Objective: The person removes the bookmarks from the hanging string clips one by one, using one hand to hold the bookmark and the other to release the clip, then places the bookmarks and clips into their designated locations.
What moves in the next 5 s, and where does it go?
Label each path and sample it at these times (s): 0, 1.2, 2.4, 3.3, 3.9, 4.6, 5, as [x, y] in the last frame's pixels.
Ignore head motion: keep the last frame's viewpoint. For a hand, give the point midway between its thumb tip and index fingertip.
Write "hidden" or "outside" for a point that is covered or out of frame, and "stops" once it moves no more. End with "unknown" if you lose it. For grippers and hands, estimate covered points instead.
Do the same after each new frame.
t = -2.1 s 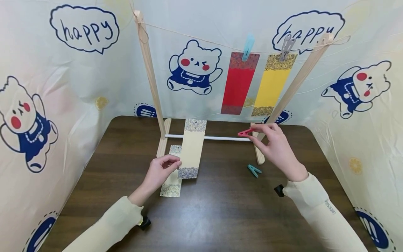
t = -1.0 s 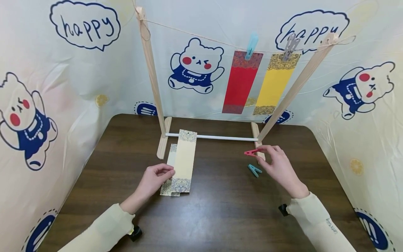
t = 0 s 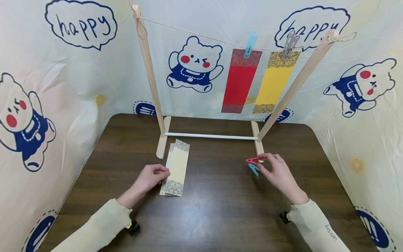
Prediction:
red clothespin: [253, 160] [251, 167] [253, 176] stops
left hand: [163, 174] [159, 175] [163, 167] [173, 162] [183, 151] [195, 140] [201, 131]
right hand: [253, 162] [251, 169] [251, 181] [252, 160] [252, 145] [253, 129] [254, 119]

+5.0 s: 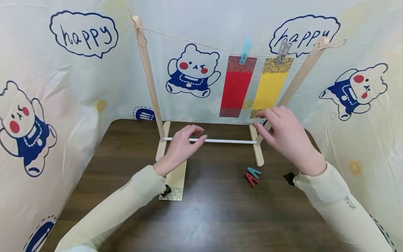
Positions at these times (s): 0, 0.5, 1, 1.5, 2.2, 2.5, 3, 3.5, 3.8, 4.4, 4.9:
light blue clothespin: [246, 51] [246, 51] [246, 51] [246, 51] [246, 51] [245, 50] [245, 53] [245, 53] [246, 54] [247, 46] [252, 45]
left hand: [199, 135] [205, 121] [210, 109] [214, 100] [218, 98] [218, 99] [218, 100] [218, 100] [218, 100] [217, 100] [216, 103]
right hand: [250, 123] [252, 105] [250, 82] [252, 57] [244, 41] [241, 40] [241, 44] [244, 44] [245, 43] [247, 36] [253, 35]

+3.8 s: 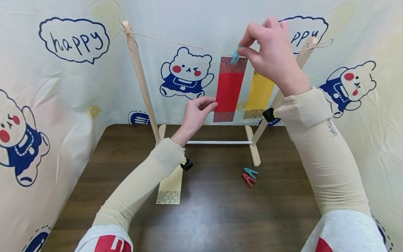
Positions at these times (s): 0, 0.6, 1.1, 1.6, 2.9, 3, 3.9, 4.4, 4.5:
red bookmark with patterned ends: [229, 90] [228, 90] [226, 93] [226, 96] [225, 109] [225, 110] [222, 123] [218, 129] [218, 131]
light blue clothespin: [236, 55] [237, 48] [242, 47] [247, 55] [252, 84] [252, 87] [253, 102] [251, 113] [250, 116]
left hand: [212, 102] [211, 102] [209, 104] [209, 107] [207, 120] [207, 121] [204, 133] [200, 139] [200, 141]
right hand: [235, 44] [236, 38] [242, 37] [247, 49] [250, 81] [251, 84] [249, 101] [249, 113] [249, 115]

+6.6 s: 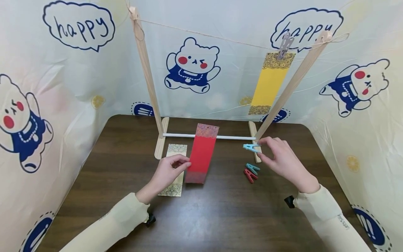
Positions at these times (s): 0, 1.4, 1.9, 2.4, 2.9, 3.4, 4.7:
red bookmark with patterned ends: [202, 154] [179, 164] [178, 168] [177, 167] [177, 167] [178, 167] [179, 175]
light blue clothespin: [251, 147] [248, 164] [249, 165] [249, 166] [248, 167] [245, 173] [246, 179]
left hand: [185, 164] [165, 171] [164, 174] [162, 173] [161, 174] [161, 174] [163, 166]
right hand: [253, 150] [247, 167] [247, 167] [248, 169] [246, 170] [243, 176] [243, 186]

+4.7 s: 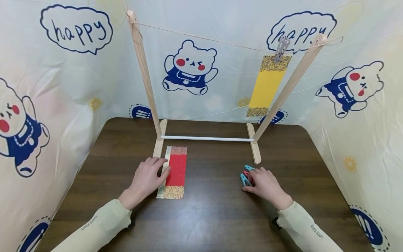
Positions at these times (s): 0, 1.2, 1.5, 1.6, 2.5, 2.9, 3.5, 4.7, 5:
left hand: [162, 167] [168, 159] [175, 155] [180, 153] [206, 131] [223, 118] [236, 103] [250, 99] [250, 100]
right hand: [242, 187] [247, 169] [251, 162] [253, 158] [264, 127] [272, 103] [287, 59] [279, 37] [280, 37]

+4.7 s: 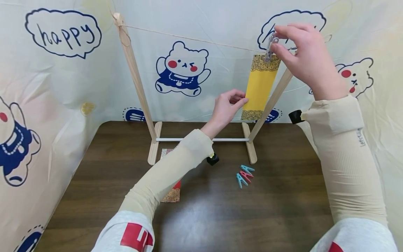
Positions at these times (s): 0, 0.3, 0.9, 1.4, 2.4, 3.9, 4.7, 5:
yellow bookmark with patterned ends: [260, 87] [261, 89] [259, 89] [258, 87] [255, 92] [240, 108] [239, 117] [234, 120]
gray clothespin: [271, 48] [271, 49] [271, 50] [271, 50] [275, 45] [271, 70] [265, 93] [263, 100]
left hand: [242, 98] [243, 99] [241, 99] [241, 98] [237, 101] [225, 117] [222, 126] [217, 129]
right hand: [269, 36] [269, 36] [268, 39] [272, 40] [277, 35] [273, 66] [265, 93] [263, 100]

